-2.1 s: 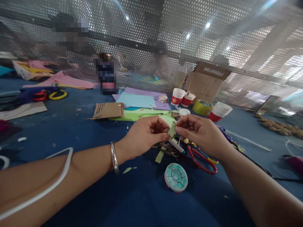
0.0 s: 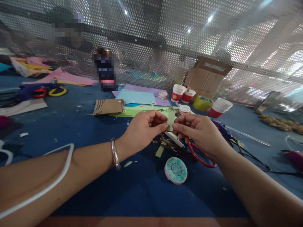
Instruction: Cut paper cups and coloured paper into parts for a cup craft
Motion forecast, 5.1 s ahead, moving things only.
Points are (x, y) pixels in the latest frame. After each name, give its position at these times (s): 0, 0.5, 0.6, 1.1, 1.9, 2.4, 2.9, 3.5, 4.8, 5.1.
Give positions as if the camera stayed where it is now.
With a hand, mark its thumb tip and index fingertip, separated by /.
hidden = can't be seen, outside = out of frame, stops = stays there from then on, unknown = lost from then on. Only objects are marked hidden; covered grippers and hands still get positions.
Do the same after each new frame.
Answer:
green paper strip with brown cardboard disc: (171, 120) (169, 118) (167, 118) (158, 110) (155, 120) (152, 125) hidden hidden hidden hidden
pointed light green paper strip: (160, 151) (160, 151) (160, 151) (160, 151) (162, 147) (163, 145) (172, 132) (157, 126) (167, 124) (168, 128)
small dark metal snips: hidden hidden hidden hidden hidden hidden hidden (171, 147) (177, 118) (175, 118)
left hand: (173, 125)/(167, 120) (171, 122)/(164, 120) (169, 121)/(163, 119) (158, 116)/(157, 116) (154, 120)/(154, 115) (150, 122)/(150, 123) (170, 131)/(173, 130) (166, 117)/(162, 120) (171, 115)/(167, 118) (171, 118)/(169, 121)
right hand: (171, 126)/(173, 127) (171, 127)/(172, 127) (171, 128)/(172, 127) (163, 153)/(159, 153) (165, 152)/(161, 154) (172, 146)/(166, 147) (176, 131)/(173, 130) (181, 154)/(181, 155) (178, 118)/(179, 130) (177, 117)/(179, 131)

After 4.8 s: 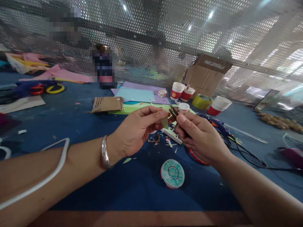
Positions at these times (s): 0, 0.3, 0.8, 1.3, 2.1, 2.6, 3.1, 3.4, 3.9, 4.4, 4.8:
pointed light green paper strip: (165, 121) (167, 125) (169, 127) (165, 121) (162, 127) (163, 130) (167, 129) (170, 131) (173, 132) (152, 113) (154, 112)
small dark metal snips: (175, 115) (174, 115) (173, 115) (182, 114) (182, 119) (183, 111) (171, 117) (170, 116) (173, 115) (172, 129) (166, 144)
left hand: (170, 112)/(165, 115) (170, 115)/(168, 118) (173, 120)/(170, 123) (166, 122)/(165, 125) (169, 112)/(170, 122) (173, 123)/(167, 125) (174, 120)/(168, 121) (177, 121)/(170, 122) (178, 122)/(171, 124) (158, 107)/(155, 110) (163, 115)/(158, 111)
right hand: (176, 115)/(178, 127) (176, 114)/(177, 128) (174, 116)/(177, 129) (172, 119)/(176, 124) (173, 124)/(175, 128) (178, 116)/(179, 124) (171, 120)/(174, 133) (172, 120)/(174, 134) (173, 118)/(177, 135) (167, 127)/(178, 139) (164, 152)/(176, 151)

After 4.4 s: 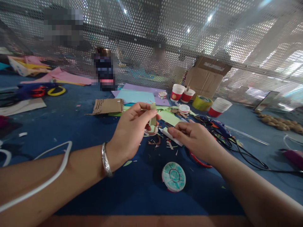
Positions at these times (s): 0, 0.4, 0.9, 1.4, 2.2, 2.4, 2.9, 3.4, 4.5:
green paper strip with brown cardboard disc: hidden hidden hidden (153, 125) (153, 123) (151, 122) (153, 115) (155, 114) (155, 109)
pointed light green paper strip: (153, 115) (155, 114) (169, 131) (170, 129) (166, 138) (166, 139) (169, 130) (173, 120) (162, 147)
small dark metal snips: (173, 131) (167, 147) (163, 152) stops
left hand: (159, 110)/(156, 112) (164, 117)/(159, 113) (171, 137)/(172, 121) (153, 123)/(151, 118) (158, 129)/(151, 120) (158, 126)/(153, 120) (157, 105)/(155, 108) (165, 120)/(159, 104) (159, 113)/(156, 108)
right hand: (168, 129)/(179, 141) (165, 154)/(177, 154) (172, 131)/(172, 131) (177, 126)/(178, 129) (173, 136)/(174, 140) (172, 137)/(173, 141) (175, 128)/(176, 133) (184, 123)/(182, 125) (169, 153)/(167, 153)

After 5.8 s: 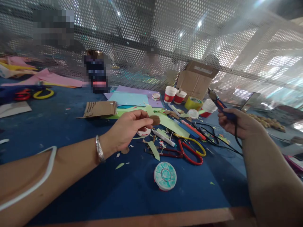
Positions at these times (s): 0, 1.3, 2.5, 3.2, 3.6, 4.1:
green paper strip with brown cardboard disc: (153, 117) (158, 111) (152, 113) (150, 112) stops
blue hot glue gun: (223, 108) (187, 106) (185, 106) (188, 106) (188, 112) (182, 116)
left hand: (156, 121)/(150, 121) (158, 115)/(154, 114) (153, 116)/(151, 117) (151, 116)/(147, 114) (150, 115)/(147, 113) (153, 116)/(147, 116)
right hand: (222, 109)/(222, 111) (180, 118)/(185, 120) (179, 117)/(184, 121) (181, 117)/(188, 123) (182, 124)/(189, 134) (180, 127)/(188, 133)

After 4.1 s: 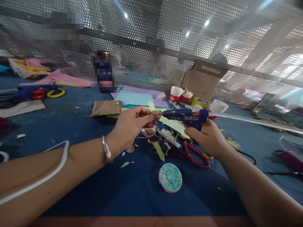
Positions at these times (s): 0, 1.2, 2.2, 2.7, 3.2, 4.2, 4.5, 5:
green paper strip with brown cardboard disc: (154, 112) (155, 112) (153, 111) (151, 108) (156, 112) (148, 106) stops
blue hot glue gun: (189, 117) (189, 119) (187, 120) (198, 112) (220, 119) (215, 130) stops
brown cardboard scrap: hidden hidden hidden (150, 131) (150, 131) (149, 131) (152, 128) (161, 146)
left hand: (158, 115)/(153, 116) (159, 116)/(154, 117) (155, 112)/(152, 114) (152, 111)/(149, 111) (156, 113)/(153, 116) (148, 108)/(147, 110) stops
right hand: (186, 128)/(194, 135) (186, 129)/(195, 136) (186, 130)/(196, 137) (191, 124)/(199, 133) (212, 119)/(214, 124) (157, 136)/(155, 135) (159, 128)/(155, 129) (165, 141)/(157, 142)

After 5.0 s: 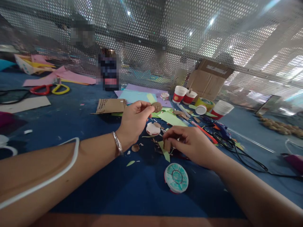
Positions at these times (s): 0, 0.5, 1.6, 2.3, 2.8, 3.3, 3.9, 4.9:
green paper strip with brown cardboard disc: (155, 105) (157, 106) (158, 107) (164, 113) (167, 115) stops
pointed light green paper strip: (164, 151) (164, 151) (159, 148) (172, 125) (174, 125) (174, 125) (175, 126) (174, 128)
brown cardboard scrap: (167, 145) (160, 163) stops
left hand: (155, 106)/(154, 109) (157, 108)/(155, 110) (158, 109)/(156, 111) (166, 115)/(161, 116) (169, 120)/(164, 121) stops
right hand: (171, 141)/(163, 141) (169, 142)/(165, 142) (163, 150)/(164, 149) (171, 127)/(175, 128) (172, 125)/(179, 126) (173, 126)/(178, 125) (172, 126)/(179, 125) (175, 124)/(180, 118)

